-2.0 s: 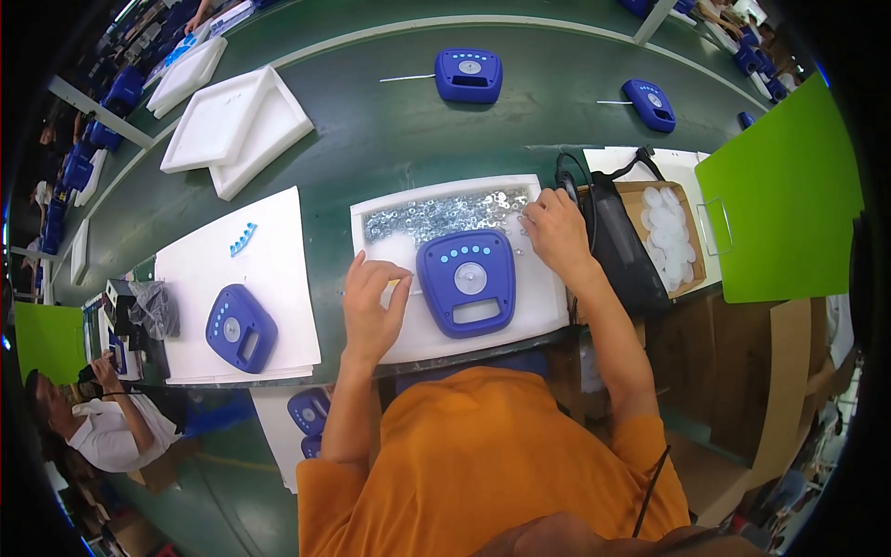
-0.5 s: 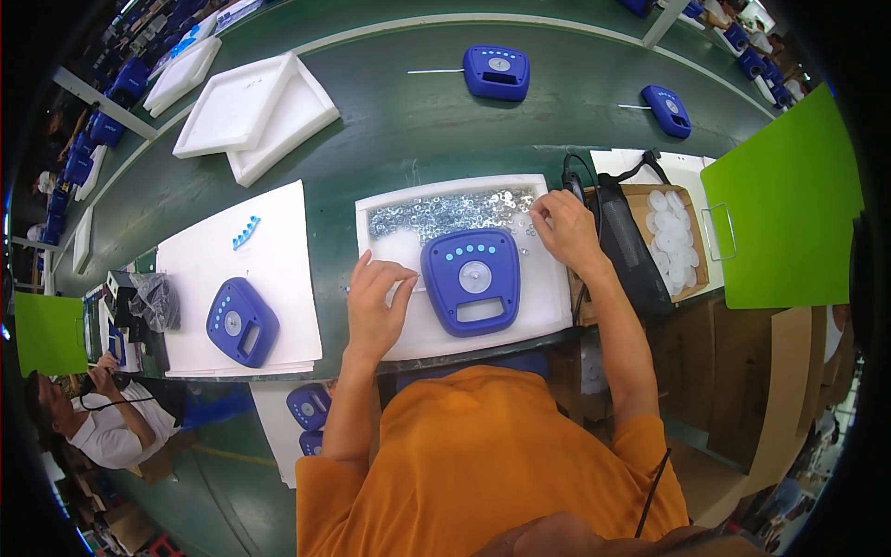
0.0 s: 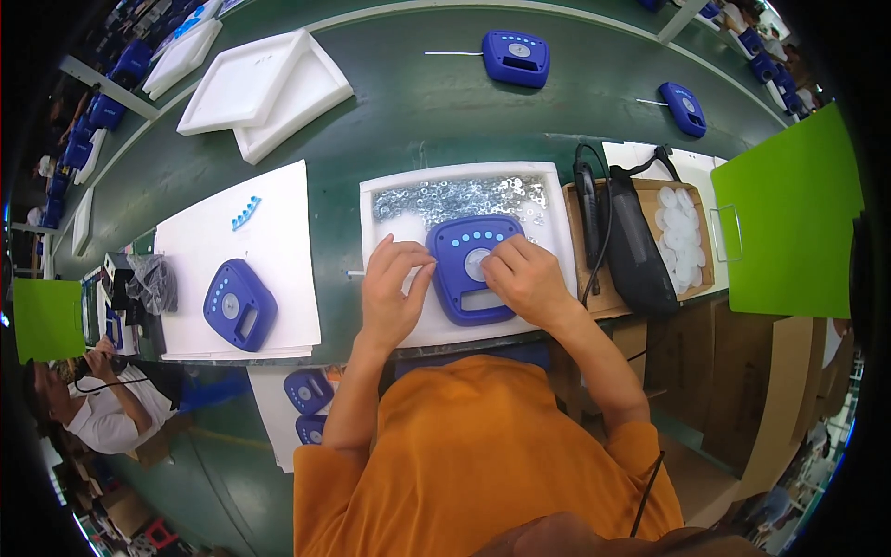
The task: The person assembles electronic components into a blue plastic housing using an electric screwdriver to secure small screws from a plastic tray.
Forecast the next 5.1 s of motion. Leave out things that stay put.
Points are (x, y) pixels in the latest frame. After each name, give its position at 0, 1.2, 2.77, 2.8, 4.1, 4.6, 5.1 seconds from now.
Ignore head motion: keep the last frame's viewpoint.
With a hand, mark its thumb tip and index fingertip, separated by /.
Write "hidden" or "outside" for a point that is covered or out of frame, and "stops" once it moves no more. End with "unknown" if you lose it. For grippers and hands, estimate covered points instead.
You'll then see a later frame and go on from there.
black electric screwdriver: (586, 216) (586, 216) (586, 216) (586, 216) (647, 225) (510, 255) (492, 250)
left hand: (428, 265)/(429, 261) (472, 295)/(472, 278) (475, 294)/(479, 257) (475, 294)/(479, 257) (480, 296)/(474, 274) stops
right hand: (494, 273)/(496, 271) (497, 291)/(498, 271) (484, 319)/(502, 310) (484, 318)/(502, 310) (638, 217)/(645, 197) (512, 244)/(542, 216) (479, 254)/(501, 226)

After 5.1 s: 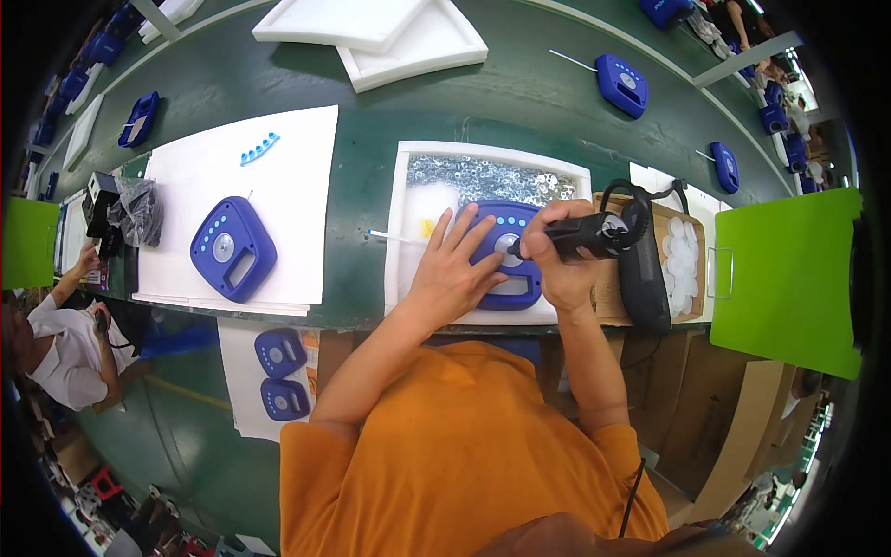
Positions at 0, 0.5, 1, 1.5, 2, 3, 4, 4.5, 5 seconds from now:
blue plastic housing: (232, 249) (232, 249) (232, 249) (232, 249) (232, 249) (232, 249) (236, 246) (461, 237) (504, 251)
black electric screwdriver: (576, 237) (570, 229) (572, 228) (641, 212) (600, 208) (617, 236) stops
left hand: (502, 279)/(501, 257) (502, 276)/(500, 257) (500, 276)/(499, 258) (495, 276)/(496, 257) (484, 311)/(475, 296) (481, 115)/(484, 92) (266, 282)/(254, 267) (468, 299)/(469, 283) (494, 307)/(501, 292)
right hand: (523, 239)/(548, 217) (521, 219)/(543, 208) (519, 225)/(543, 207) (637, 199)/(634, 186) (591, 215)/(604, 219) (522, 259)/(528, 250) (527, 263)/(531, 255) (550, 261)/(554, 254) (564, 261)/(569, 254)

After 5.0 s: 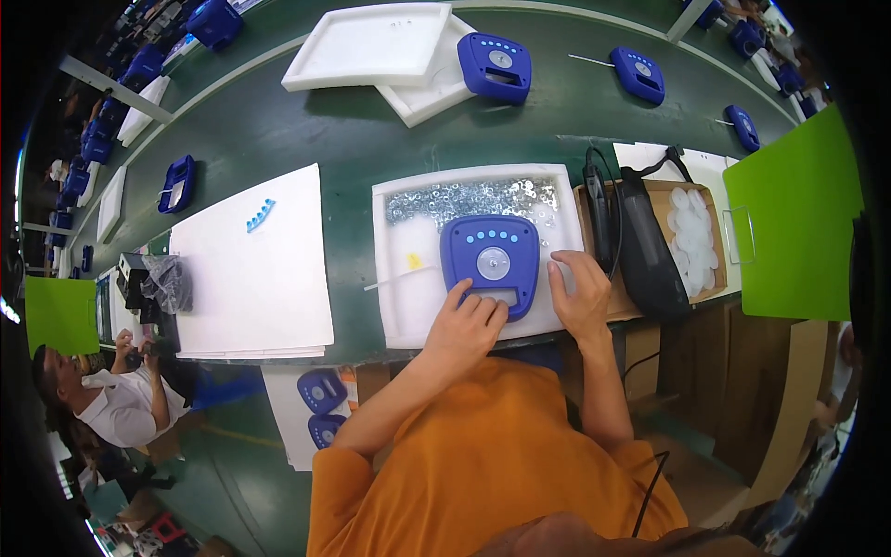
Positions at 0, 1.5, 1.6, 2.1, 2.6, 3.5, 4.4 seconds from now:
black electric screwdriver: (599, 217) (627, 256) (615, 260) (593, 248) (575, 251) (525, 236) (613, 210)
left hand: (495, 322)/(499, 306) (493, 295)/(493, 273) (493, 294)/(493, 273) (490, 295)/(490, 274) (491, 294)/(491, 274) (495, 294)/(494, 274) (490, 267)/(491, 258)
right hand: (556, 264)/(558, 255) (663, 229)/(639, 200) (651, 231)/(617, 202) (632, 219)/(568, 222) (545, 240)/(566, 224) (475, 252)/(494, 242) (626, 176)/(603, 189)

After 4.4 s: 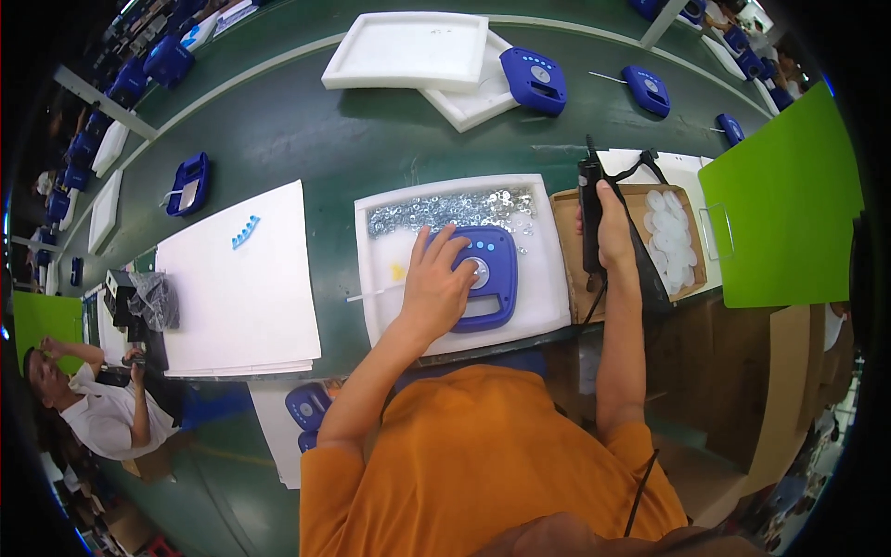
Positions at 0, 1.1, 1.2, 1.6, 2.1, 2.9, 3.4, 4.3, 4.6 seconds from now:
left hand: (472, 277)/(473, 268) (440, 235)/(440, 227) (429, 220)/(431, 212) (420, 233)/(421, 217) (435, 275)/(438, 261) (456, 292)/(456, 279) (454, 293)/(455, 282) (461, 295)/(463, 283) (467, 299)/(469, 282)
right hand: (602, 182)/(580, 196) (519, 237)/(522, 227) (511, 223)/(513, 216) (486, 206)/(488, 202) (490, 200)/(492, 199) (489, 202)/(495, 200) (490, 210)/(493, 205) (484, 243)/(492, 237) (478, 275)/(482, 270)

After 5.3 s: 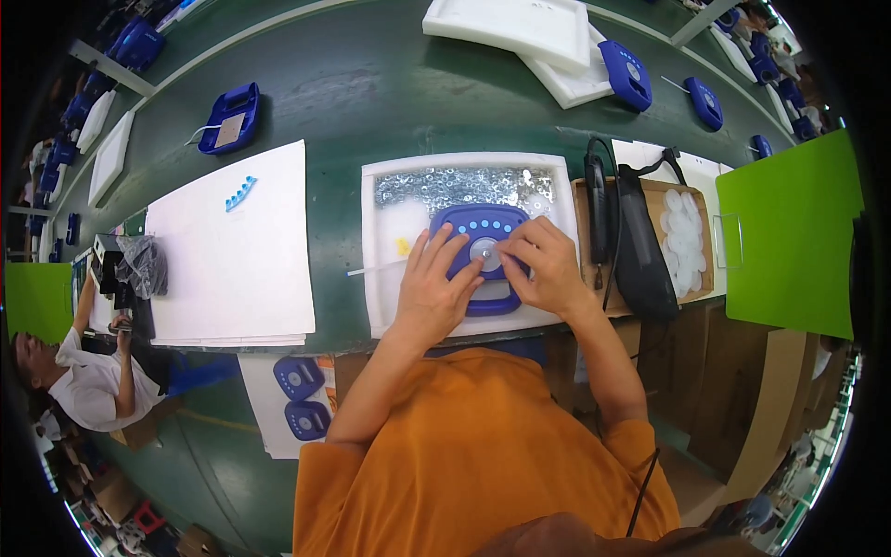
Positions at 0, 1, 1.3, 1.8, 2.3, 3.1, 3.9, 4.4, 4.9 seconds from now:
black electric screwdriver: (596, 212) (596, 212) (596, 212) (597, 206) (622, 204) (618, 233) (555, 236) (534, 234) (530, 225)
right hand: (503, 259)/(500, 252) (491, 262)/(496, 254) (490, 261)/(495, 254) (586, 195)/(600, 186) (616, 187)/(628, 182) (664, 212)/(596, 197) (510, 237)/(537, 205) (481, 255)/(498, 219) (480, 222)/(501, 203)

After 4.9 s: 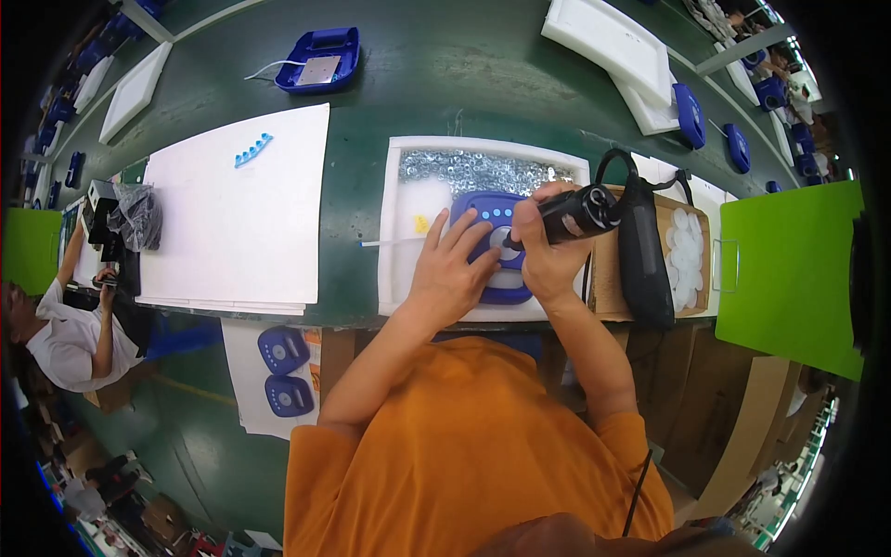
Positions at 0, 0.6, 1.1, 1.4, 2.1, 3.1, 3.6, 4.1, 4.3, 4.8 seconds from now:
black electric screwdriver: (564, 219) (589, 224) (569, 223) (568, 221) (561, 218) (666, 245) (659, 243) (603, 236) (575, 224) (559, 218)
right hand: (511, 209)/(533, 194) (551, 215)/(571, 190) (518, 249)/(527, 216) (509, 226)/(531, 205) (503, 222)/(525, 204) (676, 223)/(667, 208) (695, 241)/(654, 206) (560, 225)/(580, 203) (518, 221)/(540, 199) (499, 228)/(521, 218)

